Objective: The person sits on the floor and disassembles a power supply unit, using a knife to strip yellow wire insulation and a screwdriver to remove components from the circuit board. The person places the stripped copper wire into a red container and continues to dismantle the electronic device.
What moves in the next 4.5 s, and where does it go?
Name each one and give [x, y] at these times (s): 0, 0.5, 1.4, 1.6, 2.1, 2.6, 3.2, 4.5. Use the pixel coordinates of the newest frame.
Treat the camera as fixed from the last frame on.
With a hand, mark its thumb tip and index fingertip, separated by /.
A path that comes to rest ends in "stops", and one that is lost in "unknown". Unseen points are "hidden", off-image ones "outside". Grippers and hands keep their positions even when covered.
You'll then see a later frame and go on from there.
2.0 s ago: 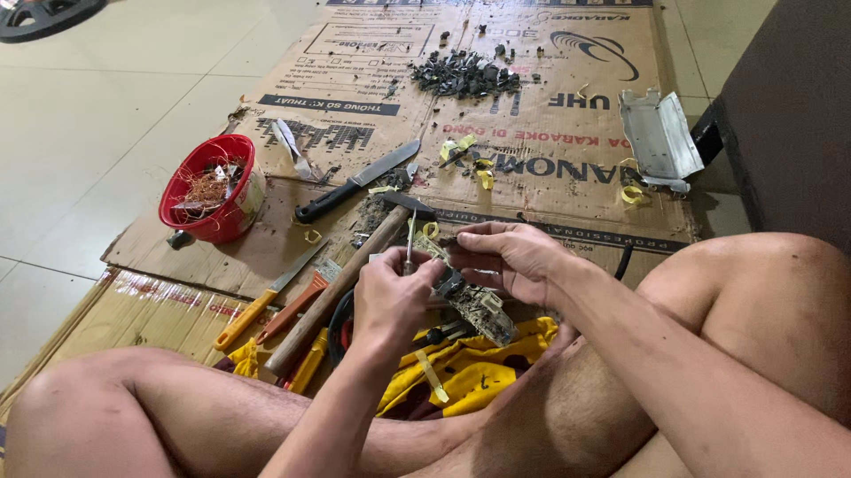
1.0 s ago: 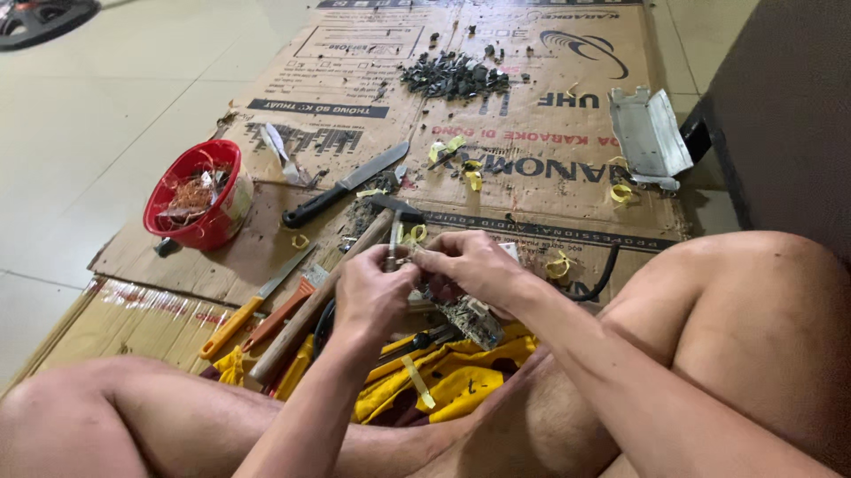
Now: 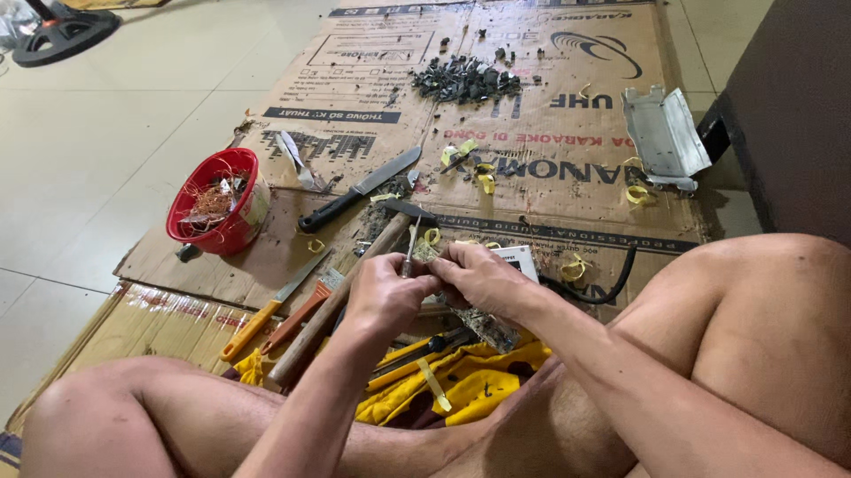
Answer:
flathead screwdriver with amber handle: [406, 270] [387, 285] [390, 285] [396, 281] [399, 270] [387, 264] [391, 256] [396, 245]
left hand: [451, 286]/[444, 280] [420, 270]/[413, 268] [418, 270]/[419, 272] [425, 277]/[420, 279] [433, 278]/[438, 283] [414, 265]/[420, 271] [419, 263]/[420, 262] [419, 253]/[425, 257]
right hand: [430, 260]/[434, 283] [428, 263]/[425, 269] [426, 277]/[420, 264] [426, 267]/[422, 267] [430, 271]/[423, 277] [431, 262]/[429, 260] [427, 250]/[422, 267] [457, 233]/[455, 217]

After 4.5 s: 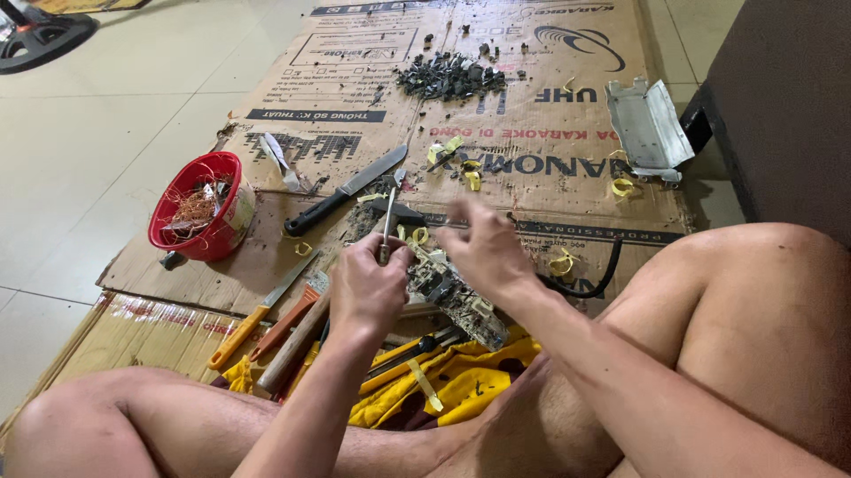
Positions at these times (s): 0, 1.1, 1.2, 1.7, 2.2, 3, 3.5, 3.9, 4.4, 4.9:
flathead screwdriver with amber handle: [384, 247] [377, 251] [376, 256] [364, 256] [372, 253] [365, 254] [363, 252] [373, 257] [369, 254] [367, 304]
small black transformer component: [414, 254] [414, 260] [413, 263] [407, 257] [407, 252] [405, 252] [403, 252] [413, 263] [408, 251] [448, 253]
left hand: [407, 254]/[413, 257] [413, 254]/[408, 259] [414, 260]/[410, 264] [399, 261]/[398, 255] [406, 256]/[406, 250] [402, 256]/[403, 247] [396, 254]/[395, 244] [413, 267]/[411, 259] [400, 250]/[401, 247] [387, 297]/[392, 300]
right hand: [445, 233]/[443, 216] [413, 268]/[410, 270] [413, 268]/[414, 269] [422, 260]/[412, 258] [414, 263]/[405, 261] [429, 239]/[428, 245] [413, 253]/[408, 248] [423, 261]/[420, 260] [412, 247]/[407, 254] [445, 241]/[439, 245]

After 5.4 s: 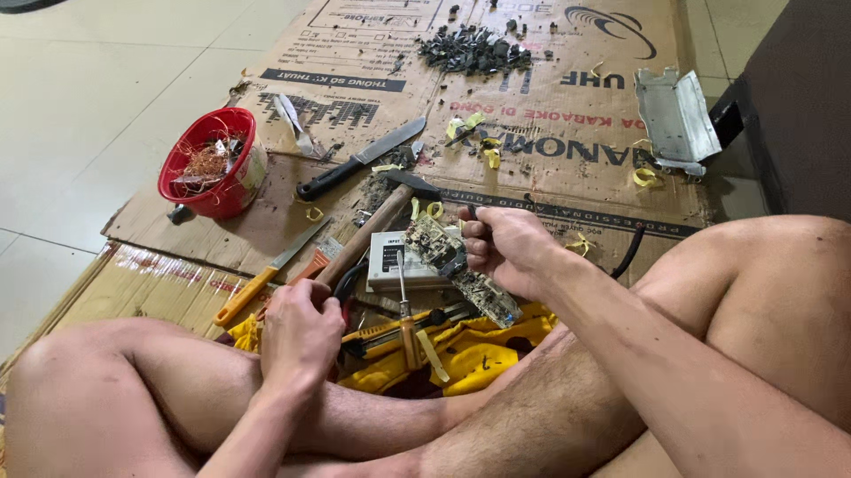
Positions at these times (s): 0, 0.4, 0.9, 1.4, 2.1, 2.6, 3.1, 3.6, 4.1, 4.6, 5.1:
yellow-handled knife: [273, 270] [273, 270] [273, 270] [273, 270] [273, 270] [273, 270] [273, 270] [273, 268] [284, 282] [393, 276] [393, 284]
small black transformer component: [471, 214] [457, 216] [471, 215] [425, 214] [446, 228] [447, 227] [448, 227] [456, 222] [439, 228] [418, 258] [419, 258]
left hand: [330, 298]/[330, 297] [341, 334]/[324, 324] [309, 317]/[318, 310] [323, 318]/[327, 306] [343, 299]/[333, 301] [382, 342]/[378, 329] [310, 318]/[313, 310] [293, 277]/[277, 271] [291, 298]/[280, 298] [409, 255]/[418, 249] [415, 269]/[410, 249]
right hand: [479, 210]/[461, 214] [468, 208]/[453, 219] [477, 210]/[469, 218] [437, 212]/[427, 216] [460, 235]/[453, 229] [457, 227]/[457, 229] [458, 227]/[452, 230] [465, 226]/[466, 223] [450, 240]/[447, 229] [424, 268]/[430, 258] [417, 268]/[427, 261]

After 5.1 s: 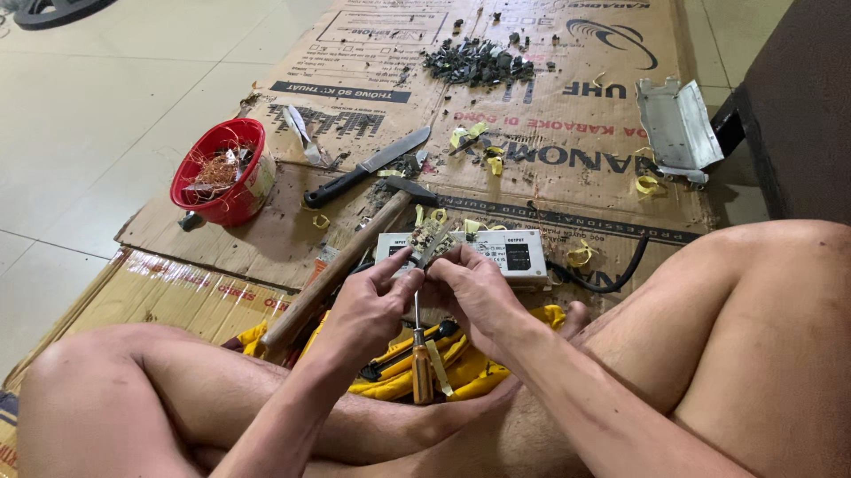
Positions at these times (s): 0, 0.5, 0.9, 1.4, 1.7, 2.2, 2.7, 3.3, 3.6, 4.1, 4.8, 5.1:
left hand: [417, 274]/[412, 255] [407, 274]/[404, 250] [409, 264]/[409, 244] [404, 256]/[410, 240] [407, 261]/[413, 244] [395, 249]/[409, 245] [415, 269]/[410, 236] [409, 267]/[408, 249] [411, 263]/[410, 244] [412, 268]/[411, 249] [403, 256]/[411, 243] [408, 265]/[407, 241]
right hand: [419, 273]/[429, 266] [410, 277]/[410, 270] [419, 268]/[423, 259] [428, 266]/[427, 259] [429, 267]/[430, 260] [421, 263]/[427, 257] [421, 265]/[427, 266] [412, 277]/[413, 268] [411, 273]/[414, 268] [417, 275]/[416, 265] [422, 263]/[420, 252] [416, 262]/[413, 247]

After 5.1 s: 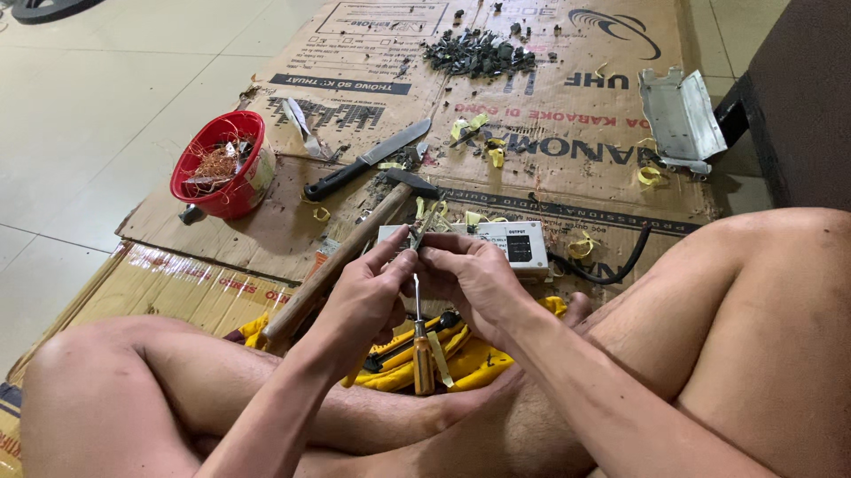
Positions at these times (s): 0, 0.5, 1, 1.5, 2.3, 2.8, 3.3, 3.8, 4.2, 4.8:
left hand: [411, 255]/[409, 232] [414, 256]/[421, 239] [415, 258]/[411, 240] [419, 257]/[415, 235] [425, 257]/[418, 232] [418, 254]/[415, 236] [414, 251]/[410, 235] [413, 244]/[418, 235] [409, 256]/[414, 270] [425, 240]/[425, 234]
right hand: [418, 253]/[416, 238] [427, 244]/[423, 235] [416, 251]/[421, 241] [422, 249]/[427, 241] [429, 244]/[433, 241] [435, 241]/[437, 247] [426, 250]/[424, 245] [427, 249]/[429, 241] [424, 261]/[421, 257] [430, 252]/[423, 245]

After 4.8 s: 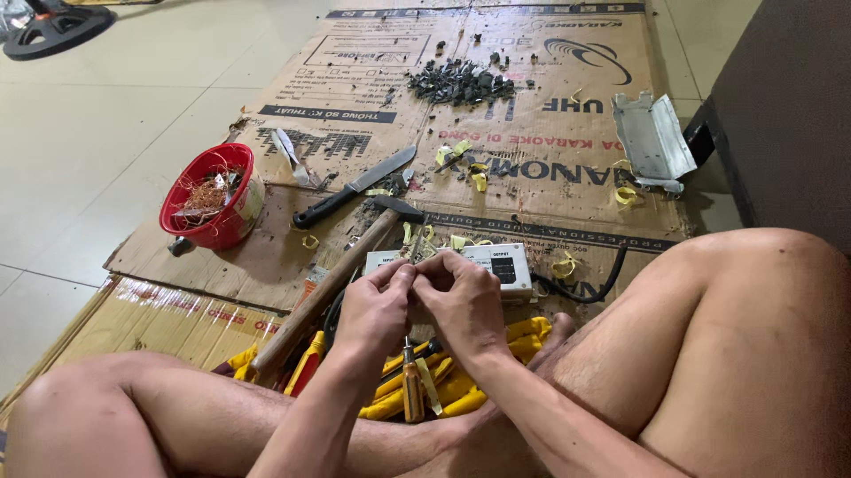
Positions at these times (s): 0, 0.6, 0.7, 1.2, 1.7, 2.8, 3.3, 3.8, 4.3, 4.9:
left hand: [410, 267]/[411, 260] [396, 270]/[407, 272] [402, 271]/[407, 264] [406, 282]/[415, 269] [417, 279]/[423, 263] [399, 279]/[407, 267] [399, 265]/[422, 283] [406, 269]/[419, 268] [396, 273]/[398, 266] [408, 279]/[409, 268]
right hand: [415, 279]/[408, 272] [432, 266]/[433, 259] [429, 266]/[429, 257] [421, 269]/[424, 260] [432, 266]/[422, 264] [426, 276]/[421, 293] [423, 272]/[423, 284] [413, 276]/[414, 288] [422, 275]/[425, 269] [416, 280]/[414, 269]

